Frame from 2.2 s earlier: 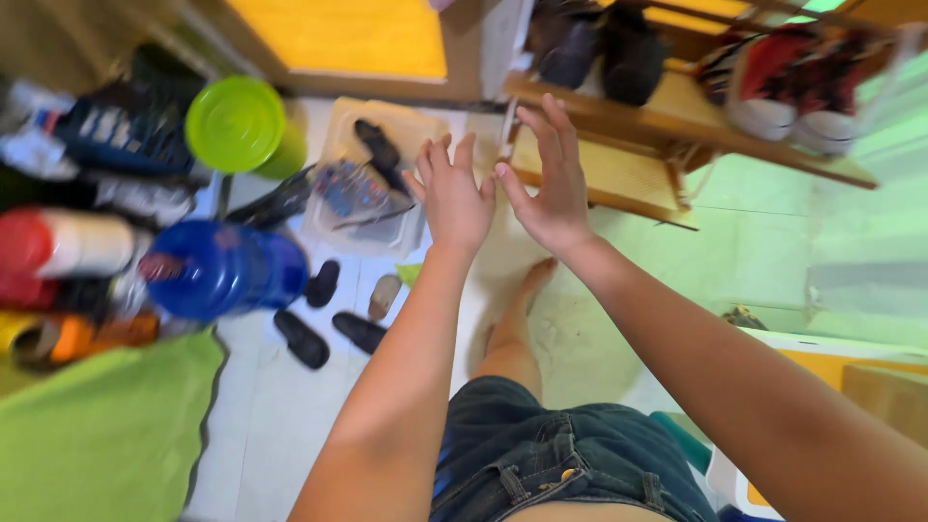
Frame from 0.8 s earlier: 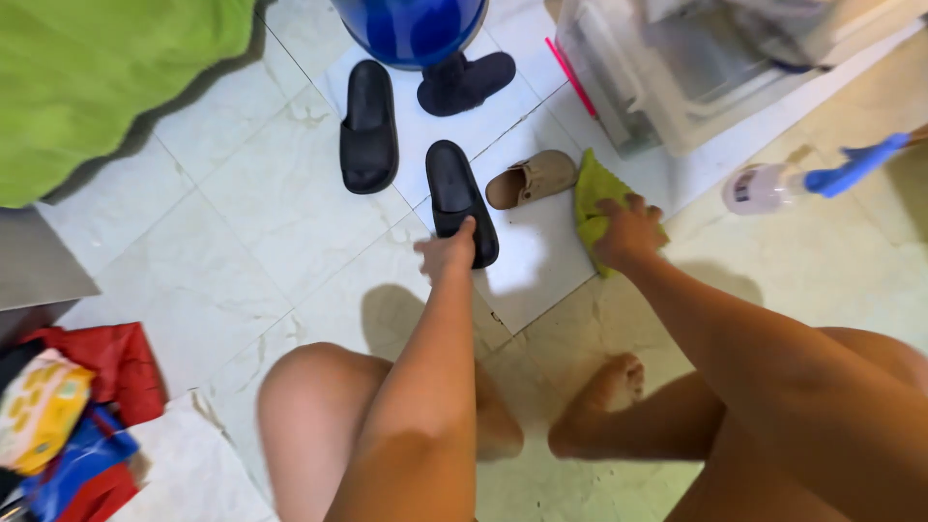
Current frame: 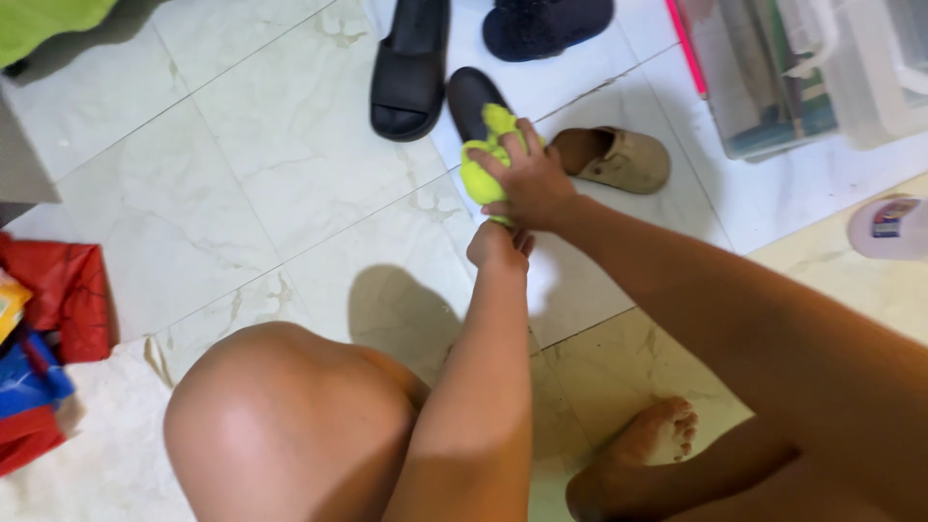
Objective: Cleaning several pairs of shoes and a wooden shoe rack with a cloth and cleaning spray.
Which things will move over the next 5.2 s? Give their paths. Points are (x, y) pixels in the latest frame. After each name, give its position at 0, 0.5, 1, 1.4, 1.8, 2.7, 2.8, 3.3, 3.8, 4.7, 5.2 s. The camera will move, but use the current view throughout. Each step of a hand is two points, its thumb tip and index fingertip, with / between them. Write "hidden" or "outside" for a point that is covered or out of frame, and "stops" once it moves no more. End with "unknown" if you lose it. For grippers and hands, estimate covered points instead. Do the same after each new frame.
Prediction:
black slide sandal: (478, 119) (519, 178) (518, 209) (514, 190) (501, 142) (513, 193) (509, 189) (499, 239) (491, 232) (578, 233) (578, 233)
black slide sandal: (409, 68) (409, 68) (409, 68) (409, 68) (409, 68) (409, 68) (409, 68) (409, 68) (409, 68) (420, 96) (446, 66)
lime green cleaning cloth: (489, 160) (611, 92) (533, 157) (598, 183) (636, 80) (638, 141) (620, 132) (536, 226) (523, 230) (569, 197) (576, 24)
left hand: (498, 218)/(504, 219) (513, 194)/(504, 153) (486, 173)/(529, 171) (504, 169)/(511, 174) (566, 142)/(559, 127) (498, 244)/(509, 190) (518, 244)/(477, 152) (486, 254)/(506, 192) (487, 251)/(506, 191) (424, 134)/(417, 93) (513, 33)/(485, 42)
right hand: (488, 215)/(473, 155) (639, 70)/(644, 57) (513, 202)/(510, 166) (609, 178)/(621, 145) (680, 29)/(653, 61) (655, 111)/(650, 107) (626, 106)/(636, 92) (545, 259)/(526, 246) (535, 257)/(517, 241) (595, 163)/(583, 149) outside

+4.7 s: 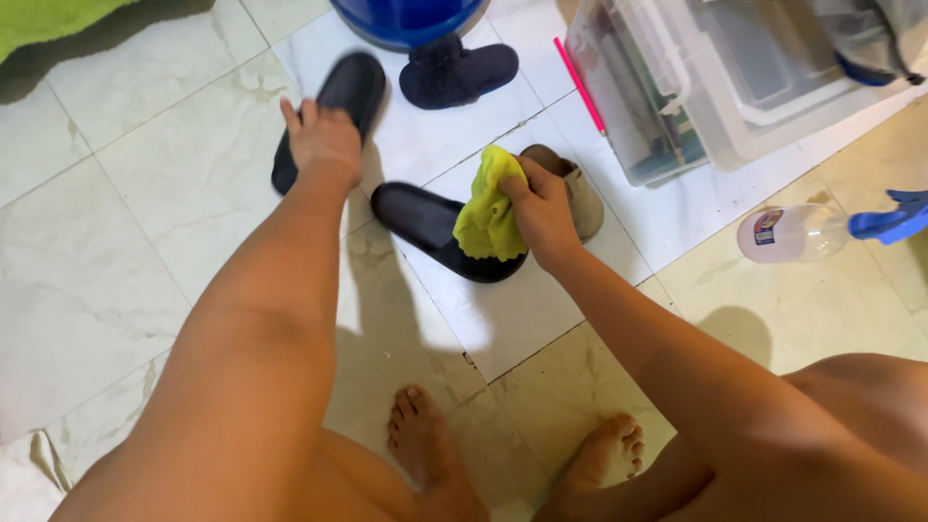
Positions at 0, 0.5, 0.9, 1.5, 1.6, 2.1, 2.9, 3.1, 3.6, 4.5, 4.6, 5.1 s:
black slide sandal: (439, 229) (439, 229) (439, 229) (439, 229) (439, 229) (439, 229) (439, 229) (462, 208) outside hidden hidden hidden
black slide sandal: (334, 119) (345, 82) (410, 87) (459, 106) (430, 76) (505, 160) (281, 169) (293, 222) hidden hidden hidden hidden
lime green cleaning cloth: (490, 207) (474, 51) (475, 60) (528, 66) (553, 79) (512, 60) (598, 85) (562, 112) stops
left hand: (342, 156)/(331, 117) (415, 56)/(390, 65) (341, 33)/(416, 28) (435, 59)/(443, 67) (459, 31)/(422, 25) (523, 183)/(531, 152) (245, 131)/(274, 147) (319, 166)/(309, 170) (471, 50)/outside unknown
right hand: (506, 172)/(494, 161) (464, 12)/outside (475, 148)/(451, 81) (556, 21)/(547, 29) (592, 17)/(572, 42) (478, 77)/(457, 10) (481, 173)/(510, 111) (494, 259)/(465, 218) outside unknown

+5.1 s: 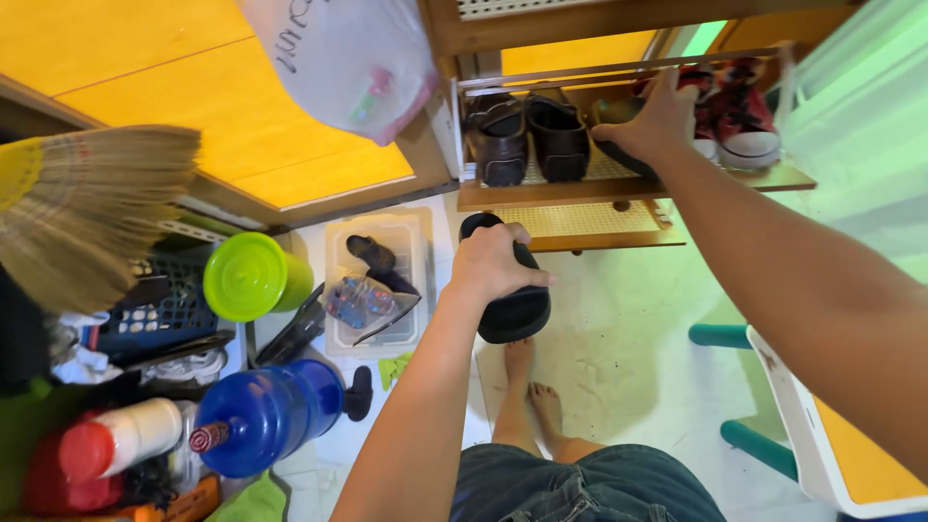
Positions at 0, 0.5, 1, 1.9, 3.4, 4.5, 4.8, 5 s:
black slide sandal: (624, 133) (609, 139) (598, 117) (614, 91) (591, 100) (580, 108) (576, 116) (579, 123)
black slide sandal: (505, 281) (494, 287) (573, 240) (698, 119) (642, 97) (621, 107) stops
left hand: (549, 285)/(521, 242) (539, 299)/(516, 257) (608, 202)/(614, 195) (636, 124)/(597, 91) (609, 137)/(577, 129) (593, 141)/(560, 133) (593, 148)/(563, 160) (596, 164)/(558, 144)
right hand: (597, 130)/(655, 83) (604, 99)/(637, 117) (668, 142)/(644, 148) (710, 149)/(691, 167) (638, 69)/(639, 119) (616, 92)/(624, 132) (611, 100)/(617, 142) (624, 85)/(620, 132)

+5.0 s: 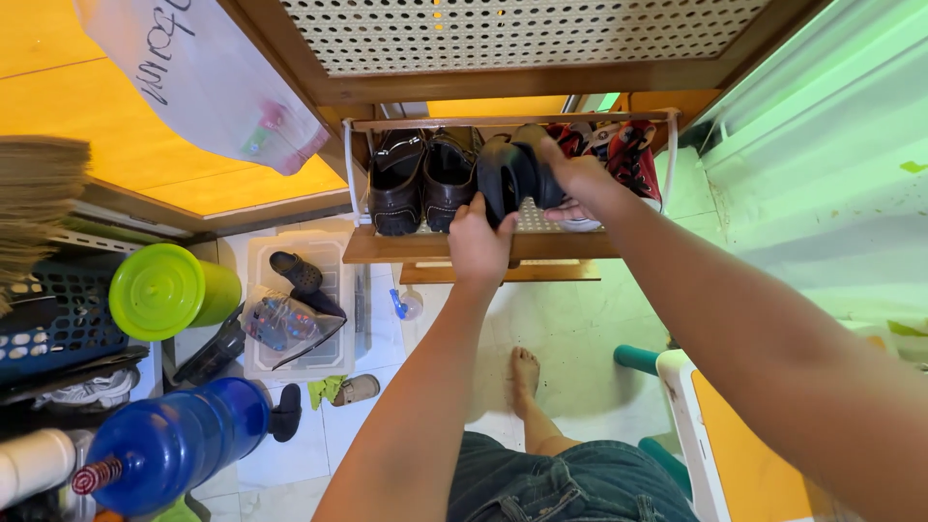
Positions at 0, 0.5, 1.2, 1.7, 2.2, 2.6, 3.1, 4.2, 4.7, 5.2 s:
lime green cleaning cloth: (326, 389) (326, 389) (326, 389) (326, 389) (326, 389) (326, 389) (326, 389) (432, 340) (445, 288) (529, 255)
wood and rattan shoe rack door: (510, 244) (519, 226) (523, 144) (536, 129) stops
left hand: (516, 217)/(480, 194) (447, 240)/(454, 226) (461, 173)/(445, 124) (447, 222)/(442, 212) (409, 329)/(403, 321) (367, 409)/(367, 409) (374, 406)/(363, 414) (424, 342)/(426, 345) (413, 299)/(423, 301) (424, 273)/(436, 268)
right hand: (543, 141)/(542, 183) (598, 248)/(607, 232) (614, 138)/(618, 112) (554, 194)/(551, 177) (477, 248)/(476, 242) (413, 362)/(413, 355) (396, 377)/(395, 375) (434, 351)/(430, 334) (443, 294)/(445, 281) (530, 245)/(548, 249)

